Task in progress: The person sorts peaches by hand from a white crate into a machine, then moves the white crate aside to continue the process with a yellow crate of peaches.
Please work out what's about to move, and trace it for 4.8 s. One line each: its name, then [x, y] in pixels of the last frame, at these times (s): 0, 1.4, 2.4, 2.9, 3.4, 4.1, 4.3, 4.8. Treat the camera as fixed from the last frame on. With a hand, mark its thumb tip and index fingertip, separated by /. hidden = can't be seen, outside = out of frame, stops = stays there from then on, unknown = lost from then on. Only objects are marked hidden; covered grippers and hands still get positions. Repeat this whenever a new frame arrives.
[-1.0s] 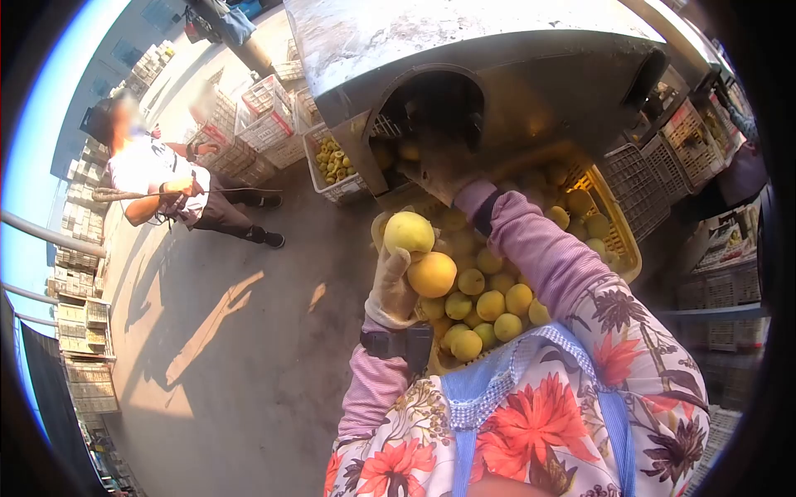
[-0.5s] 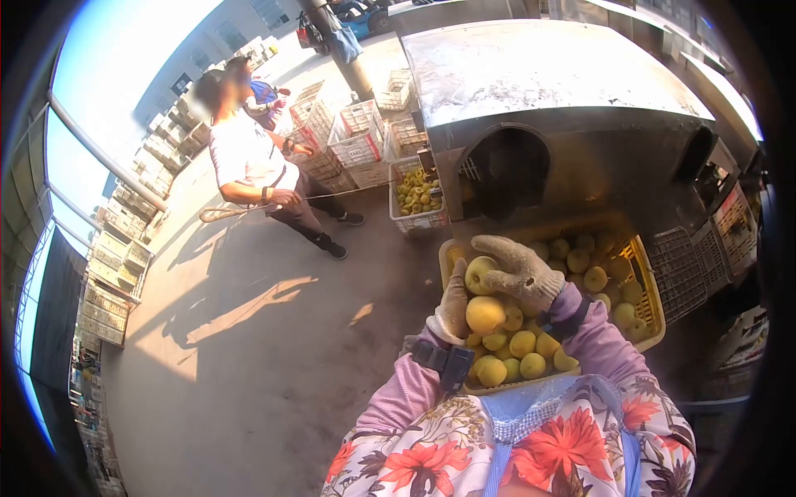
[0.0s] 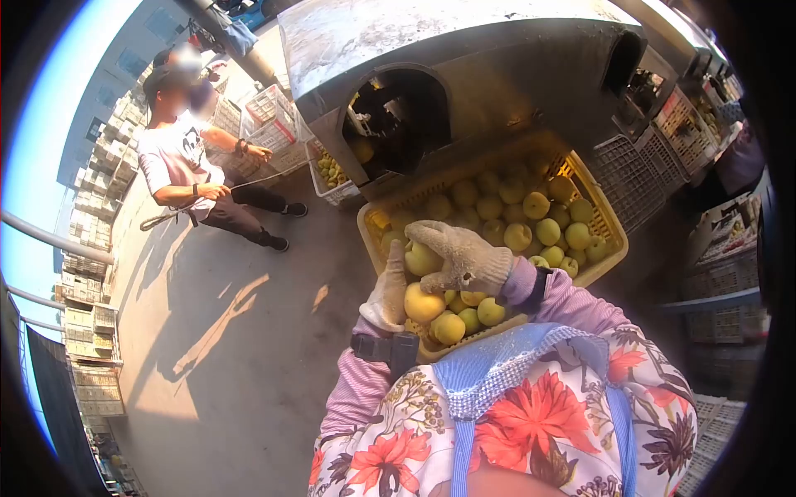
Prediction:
orange-yellow peach: [424, 302] [403, 231] hidden hidden hidden hidden hidden hidden
yellow-green peach: hidden hidden hidden hidden [455, 239] [445, 228] [417, 168] hidden
yellow peach: hidden hidden hidden hidden [421, 252] [415, 248] [400, 234] [394, 226]
large yellow peach: hidden hidden hidden hidden [433, 289] [434, 284] [417, 271] [407, 266]
left hand: [392, 240]/[430, 238] [396, 237]/[411, 221] [458, 297]/[449, 271] [469, 277]/[455, 254] [409, 261]/[430, 244] [402, 254]/[421, 237] [385, 243]/[411, 230] [367, 233]/[404, 218]
right hand: [424, 287]/[411, 229] [408, 257]/[413, 207] [481, 270]/[471, 253] [468, 255]/[465, 244] [465, 258]/[458, 214] [433, 241]/[445, 205] [408, 190]/[422, 146] [386, 163]/[374, 132]

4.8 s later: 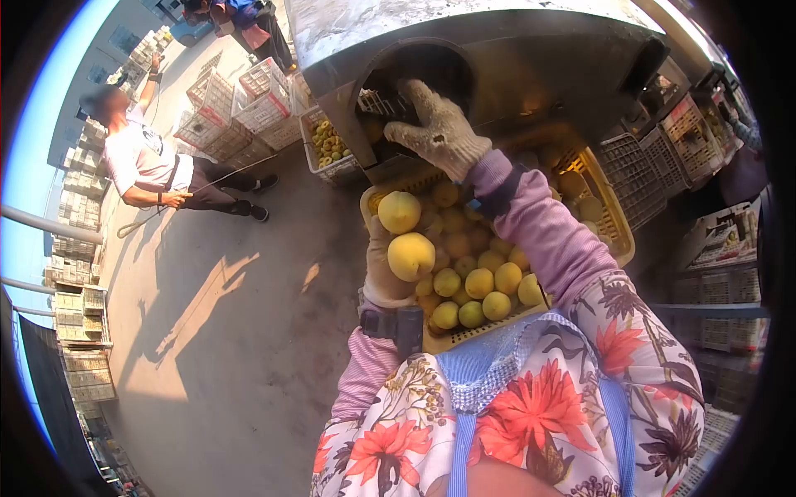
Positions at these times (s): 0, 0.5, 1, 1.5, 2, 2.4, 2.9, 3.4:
yellow peach: [399, 211] [421, 223] [412, 134] hidden hidden hidden hidden hidden
large yellow peach: [412, 256] [421, 268] [403, 218] [383, 213] [399, 215] [429, 196] [411, 138] hidden
left hand: [370, 217]/[410, 203] [394, 220]/[429, 210] [393, 199]/[402, 182] [407, 216]/[386, 189] [381, 214]/[394, 198] [433, 219]/[443, 207] [468, 300]/[468, 267] [477, 302]/[477, 265]
right hand: [395, 142]/[383, 108] [431, 250]/[424, 199] [410, 156]/[417, 120] [393, 215]/[383, 162] [411, 243]/[402, 191] [432, 208]/[441, 162] [403, 149]/[417, 117] [447, 149]/[456, 120]

